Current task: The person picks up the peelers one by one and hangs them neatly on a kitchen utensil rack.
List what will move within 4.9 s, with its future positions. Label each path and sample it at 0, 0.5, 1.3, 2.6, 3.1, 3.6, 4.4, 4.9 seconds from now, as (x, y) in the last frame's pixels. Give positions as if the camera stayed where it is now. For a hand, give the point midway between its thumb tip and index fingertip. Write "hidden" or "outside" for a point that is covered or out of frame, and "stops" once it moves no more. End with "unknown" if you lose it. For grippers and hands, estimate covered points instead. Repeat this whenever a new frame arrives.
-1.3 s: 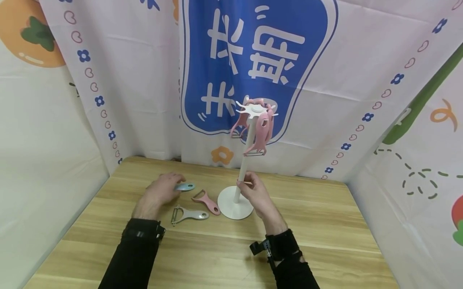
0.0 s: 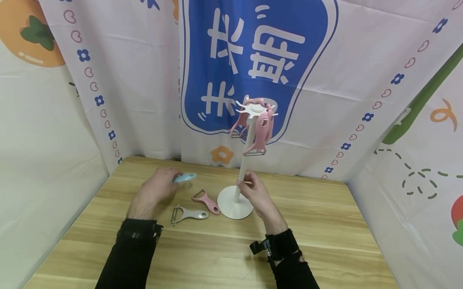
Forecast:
light blue peeler: (182, 179) (183, 168) (187, 153) (201, 139) (207, 130) (213, 125) (226, 114) (232, 114)
left hand: (175, 180) (176, 169) (181, 156) (194, 141) (200, 132) (206, 127) (218, 117) (224, 117)

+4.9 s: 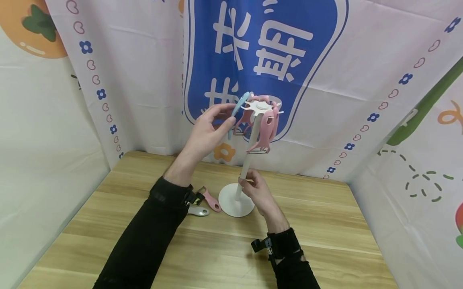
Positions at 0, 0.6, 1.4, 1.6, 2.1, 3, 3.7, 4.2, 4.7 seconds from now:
left hand: (228, 114) (231, 118) (226, 123) (224, 126) (217, 139) (213, 169) (210, 186) (207, 192) (207, 199)

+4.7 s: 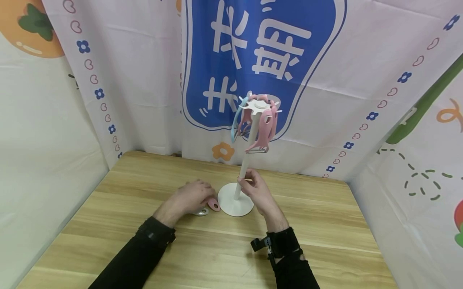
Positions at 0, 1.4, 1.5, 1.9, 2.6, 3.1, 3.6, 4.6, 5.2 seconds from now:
pink peeler: (212, 203) (210, 192) (210, 192) (208, 186) (208, 173) (210, 164) (211, 154) (219, 139) (226, 127)
left hand: (206, 199) (203, 192) (203, 191) (202, 185) (207, 173) (204, 166) (204, 157) (213, 141) (220, 129)

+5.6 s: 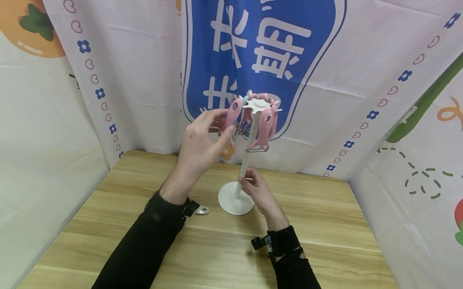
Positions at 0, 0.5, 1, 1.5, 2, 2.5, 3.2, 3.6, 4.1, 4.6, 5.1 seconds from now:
left hand: (224, 121) (228, 120) (230, 123) (229, 128) (221, 134) (216, 146) (213, 168) (212, 180) (206, 194) (201, 203) (193, 209)

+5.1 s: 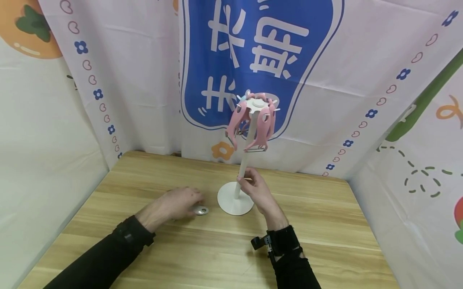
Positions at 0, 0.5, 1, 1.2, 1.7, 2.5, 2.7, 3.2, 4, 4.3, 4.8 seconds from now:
light gray peeler: (198, 210) (196, 211) (197, 209) (199, 207) (204, 200) (208, 185) (207, 182) (209, 174) (214, 160) (219, 153) (229, 142)
left hand: (192, 210) (188, 209) (190, 209) (192, 207) (198, 200) (202, 184) (204, 181) (205, 174) (212, 161) (214, 154) (224, 143)

